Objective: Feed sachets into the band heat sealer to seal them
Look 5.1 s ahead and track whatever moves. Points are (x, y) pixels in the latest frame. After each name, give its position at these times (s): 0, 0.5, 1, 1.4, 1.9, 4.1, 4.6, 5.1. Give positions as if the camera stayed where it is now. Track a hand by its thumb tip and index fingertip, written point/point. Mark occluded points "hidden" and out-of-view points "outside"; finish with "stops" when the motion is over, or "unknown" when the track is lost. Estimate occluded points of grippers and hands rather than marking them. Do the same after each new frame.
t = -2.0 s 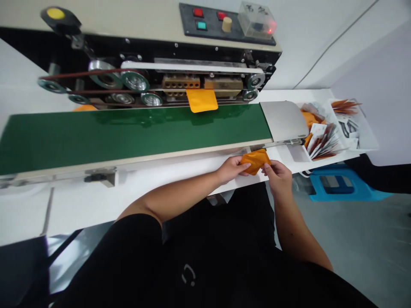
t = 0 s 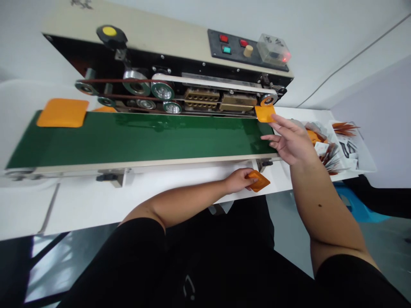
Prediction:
orange sachet: (265, 114) (241, 113) (241, 113) (241, 113) (241, 113) hidden hidden hidden
orange sachet: (258, 181) (259, 177) (258, 172) (278, 167) (286, 115) (158, 107) stops
bunch of orange sachets: hidden hidden hidden hidden hidden (314, 140) (319, 147) (314, 139)
left hand: (261, 180)/(259, 178) (260, 175)/(257, 173) (259, 174)/(257, 169) (253, 165)/(257, 170) (253, 164)/(257, 172) (263, 180)/(257, 181) stops
right hand: (272, 124)/(270, 117) (282, 173)/(279, 171) (264, 190)/(259, 184) (290, 176)/(285, 172) (294, 121)/(290, 119) (306, 134)/(311, 135) (332, 140)/(328, 134) (320, 145)/(317, 141)

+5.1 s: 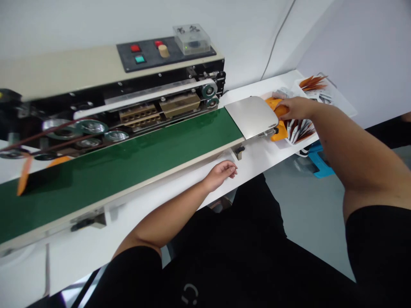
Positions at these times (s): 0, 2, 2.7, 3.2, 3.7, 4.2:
bunch of orange sachets: (279, 110) (235, 168) (235, 168) (233, 170) (236, 167) (236, 168)
orange sachet: hidden (262, 155) (261, 156) (244, 166) (231, 137) (217, 105)
right hand: (286, 114)/(282, 110) (261, 159)/(264, 150) (265, 159)/(272, 154) (250, 165)/(255, 166) unknown

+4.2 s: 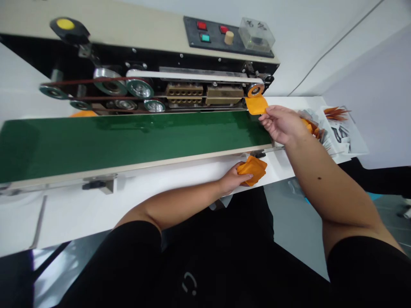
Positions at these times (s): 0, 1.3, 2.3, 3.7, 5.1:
orange sachet: (257, 104) (178, 107) (178, 107) hidden hidden
orange sachet: hidden hidden (271, 166) (275, 106) (194, 106)
left hand: (255, 176)/(250, 166) (258, 176)/(251, 166) (256, 172)/(253, 164) (257, 176)/(256, 163) (248, 164)/(249, 161)
right hand: (263, 108)/(267, 112) (260, 175)/(264, 177) (278, 165)/(276, 166) (278, 112)/(281, 107) (261, 172)/(267, 165)

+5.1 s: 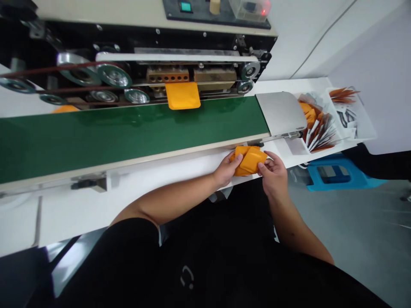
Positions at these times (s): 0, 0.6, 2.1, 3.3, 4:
orange sachet: (254, 160) (296, 112) (209, 93) stops
left hand: (244, 155)/(246, 152) (250, 162)/(246, 152) stops
right hand: (259, 163)/(265, 155) (292, 126)/(300, 118) (261, 161)/(263, 159) (289, 113)/(296, 112) (287, 112)/(284, 109)

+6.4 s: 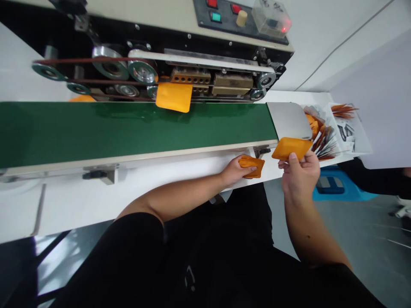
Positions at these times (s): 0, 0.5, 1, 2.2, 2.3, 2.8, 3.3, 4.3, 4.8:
orange sachet: (292, 149) (311, 112) (279, 104) (227, 96) stops
orange sachet: hidden hidden hidden hidden hidden hidden (285, 159) (294, 115) (266, 99)
left hand: (258, 169)/(253, 161) (258, 169)/(252, 162) (257, 168)/(252, 162) (256, 166)/(253, 160) (257, 166)/(253, 159) (242, 150)/(252, 158) (259, 167)/(254, 163) stops
right hand: (290, 153)/(298, 154) (313, 113)/(308, 118) (285, 110)/(288, 112) (256, 172)/(262, 166) (252, 173)/(261, 166) (255, 170)/(260, 170) (283, 163)/(285, 164) (296, 117)/(304, 114) (275, 104)/(277, 106)

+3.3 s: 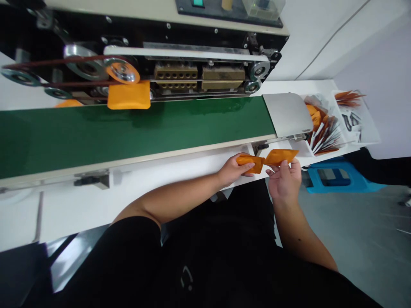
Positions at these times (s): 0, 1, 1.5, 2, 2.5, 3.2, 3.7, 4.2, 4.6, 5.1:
orange sachet: (281, 157) (282, 108) (255, 91) outside stops
orange sachet: hidden hidden hidden hidden hidden (257, 164) (294, 154) (272, 113) (258, 87) (230, 89)
left hand: (256, 164)/(252, 160) (256, 164)/(252, 159) (256, 165)/(252, 159) (253, 161)/(250, 157) (246, 152)/(251, 157) (258, 168)/(247, 164) (257, 166)/(247, 161) (257, 168)/(249, 161) (257, 169)/(249, 162) (252, 161)/(248, 158)
right hand: (282, 159)/(284, 160) (293, 109)/(302, 105) (271, 96)/(273, 98) (274, 119)/(276, 118) (251, 167)/(256, 160) (264, 162)/(268, 159) (289, 152)/(294, 151) unknown

